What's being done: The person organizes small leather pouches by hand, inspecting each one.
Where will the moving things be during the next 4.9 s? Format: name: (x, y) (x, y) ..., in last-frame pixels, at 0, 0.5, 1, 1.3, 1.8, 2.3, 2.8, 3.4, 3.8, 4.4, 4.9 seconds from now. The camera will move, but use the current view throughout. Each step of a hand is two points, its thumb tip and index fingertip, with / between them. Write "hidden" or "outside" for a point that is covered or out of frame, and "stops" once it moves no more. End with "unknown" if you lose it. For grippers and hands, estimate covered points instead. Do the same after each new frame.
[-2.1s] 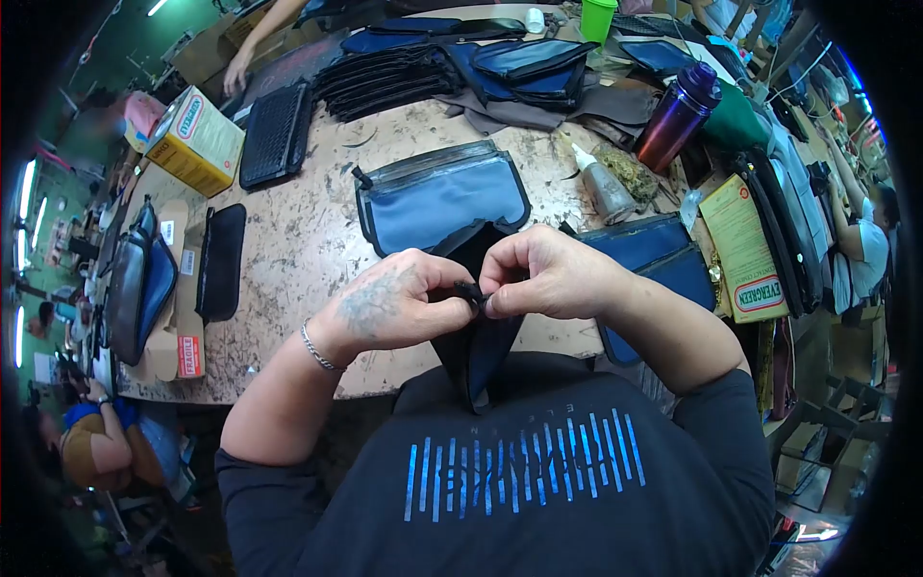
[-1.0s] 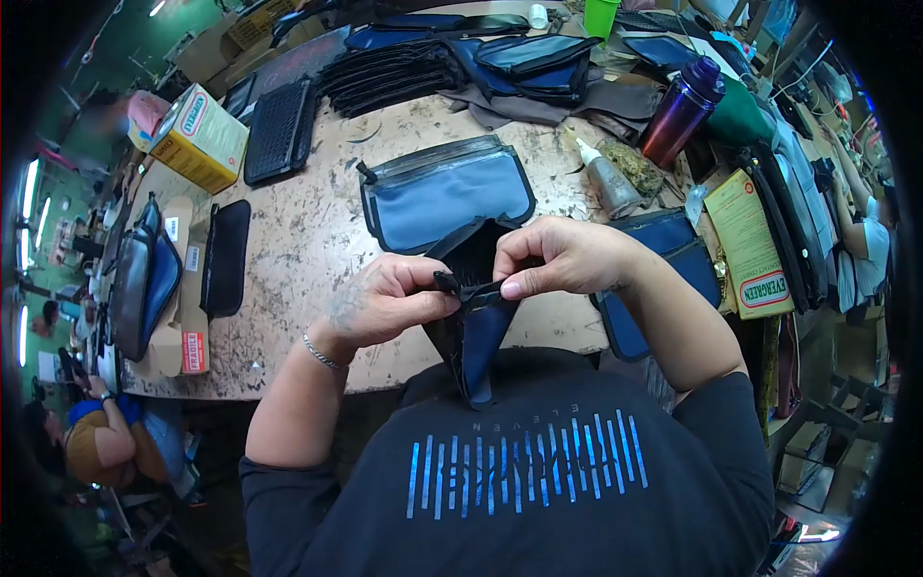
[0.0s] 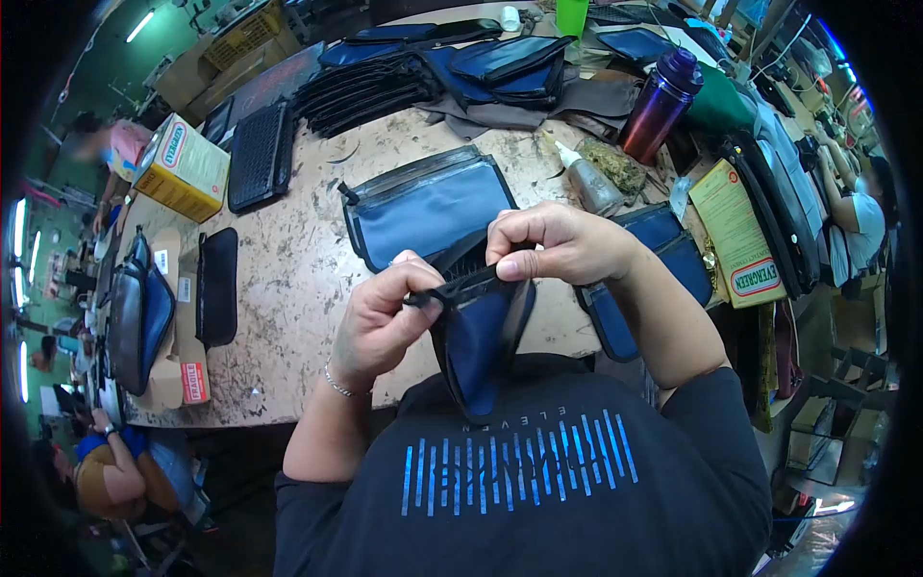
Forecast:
blue and black leather pouch: (477, 323) (486, 333) (479, 326) (465, 321) (453, 306) (453, 315) (457, 312) (458, 326) (458, 329) (472, 325) (471, 311)
left hand: (440, 307)/(442, 305) (416, 290)/(425, 286) (406, 291)/(414, 284) (452, 351)/(429, 263) (433, 284)/(420, 280) (458, 270)/(444, 270) (484, 250)/(476, 266) (478, 290)/(475, 297) (483, 289)/(483, 293) (496, 293)/(487, 294) (429, 304)/(424, 295)
right hand: (502, 278)/(506, 276) (484, 281)/(490, 285) (482, 267)/(498, 269) (513, 278)/(492, 266) (507, 265)/(487, 243) (491, 261)/(486, 254) (493, 261)/(485, 254) (498, 293)/(481, 250) (502, 277)/(484, 250) (512, 295)/(498, 271) (504, 258)/(505, 264)

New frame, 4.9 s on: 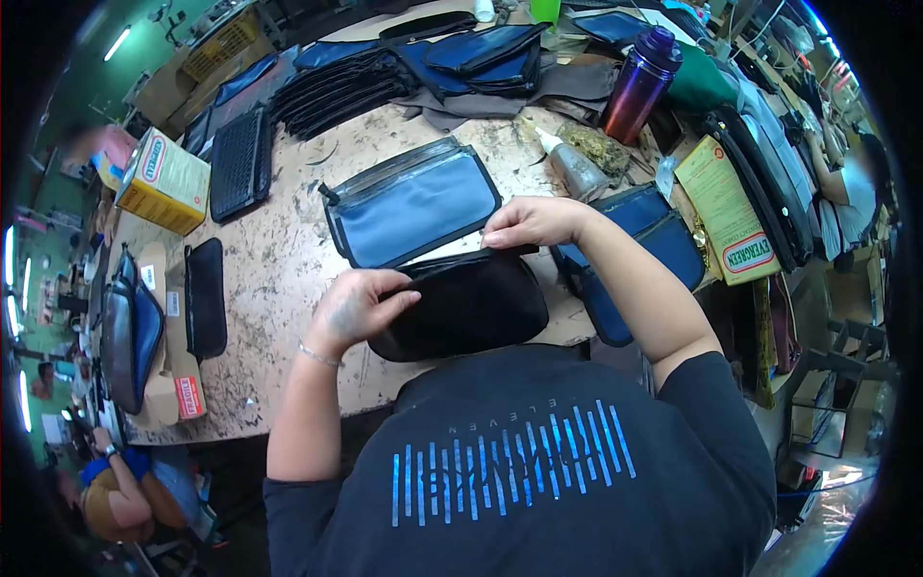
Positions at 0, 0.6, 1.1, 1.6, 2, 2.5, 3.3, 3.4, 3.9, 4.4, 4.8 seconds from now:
left hand: (415, 299)/(410, 291) (452, 259)/(453, 264) (460, 265)/(458, 269) (459, 269)/(461, 265) (462, 277)/(459, 274) (463, 277)/(458, 272) (474, 255)/(466, 261) (462, 246)/(458, 254) (447, 270)/(441, 274) stops
right hand: (489, 247)/(491, 254) (475, 256)/(483, 258) (478, 260)/(482, 261) (477, 254)/(476, 253) (478, 257)/(477, 256) (480, 263)/(478, 259) (484, 251)/(485, 242) (480, 247)/(481, 240) (462, 251)/(465, 246) (466, 255)/(468, 250) (455, 267)/(455, 259)

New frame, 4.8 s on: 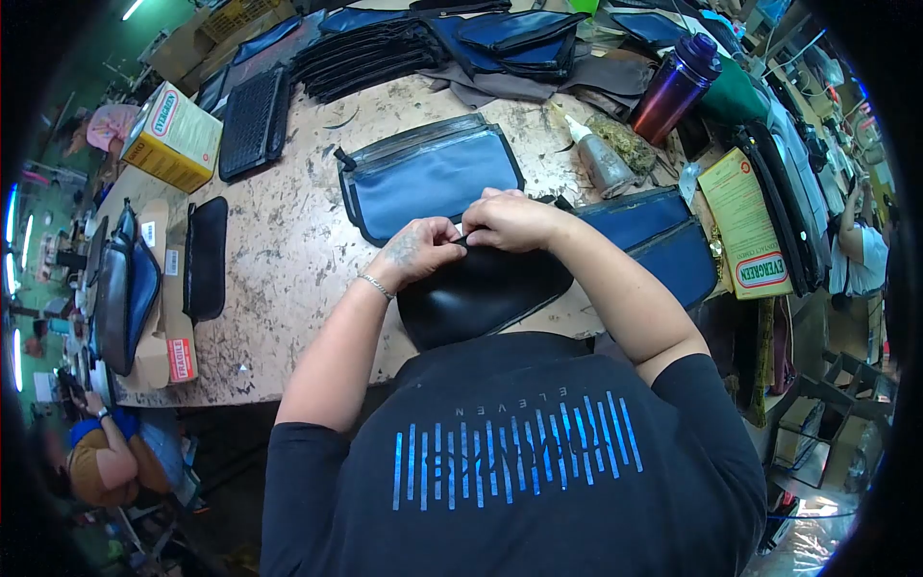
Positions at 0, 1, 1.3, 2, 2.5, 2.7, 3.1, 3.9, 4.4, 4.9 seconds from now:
blue and black leather pouch: (485, 284) (487, 282) (485, 282) (484, 287) (484, 288) (484, 288) (469, 289) (425, 227) (432, 229) (458, 225)
left hand: (463, 251)/(454, 251) (434, 255)/(433, 263) (430, 253)/(430, 262) (433, 254)/(432, 268) (434, 275)/(428, 282) (440, 265)/(435, 275) (404, 274)/(395, 278) (373, 267)/(341, 240) (372, 276)/(356, 271) (427, 172)/(433, 118)
right hand: (472, 246)/(472, 238) (457, 250)/(461, 242) (452, 250)/(458, 243) (454, 260)/(458, 254) (455, 257)/(463, 254) (443, 268)/(454, 257) (477, 228)/(495, 224) (514, 203)/(518, 186) (517, 195)/(526, 176) (457, 173)/(433, 158)

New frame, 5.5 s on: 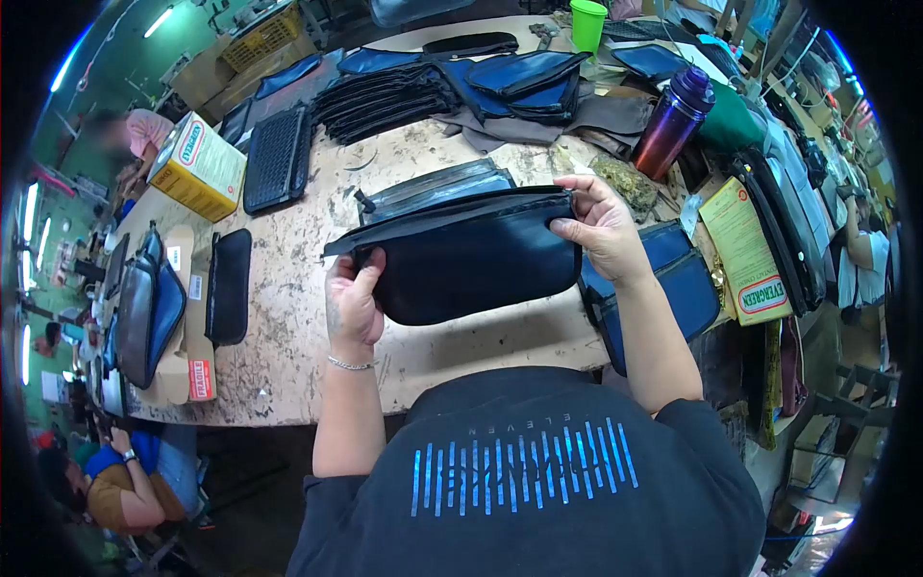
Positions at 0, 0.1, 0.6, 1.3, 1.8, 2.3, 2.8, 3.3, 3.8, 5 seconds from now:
blue and black leather pouch: (469, 260) (470, 264) (470, 288) (454, 303) (458, 292) (455, 287) (483, 332) (450, 315) (627, 234) (525, 117)
left hand: (380, 256)/(368, 237) (377, 261)/(366, 242) (381, 298)/(369, 278) (390, 328)/(375, 308) (375, 307)/(353, 262) (459, 314)/(457, 305) (428, 360)/(406, 347) (390, 327)/(368, 313) (412, 333)/(375, 278) (398, 333)/(394, 325)
right hand: (554, 226)/(556, 178) (554, 224)/(556, 175) (551, 229)/(544, 189) (528, 272)/(527, 252) (522, 278)/(526, 264) (503, 305)/(508, 287) (528, 317)/(551, 297) (496, 285)/(517, 248) (720, 259)/(749, 210) (723, 264)/(728, 264)

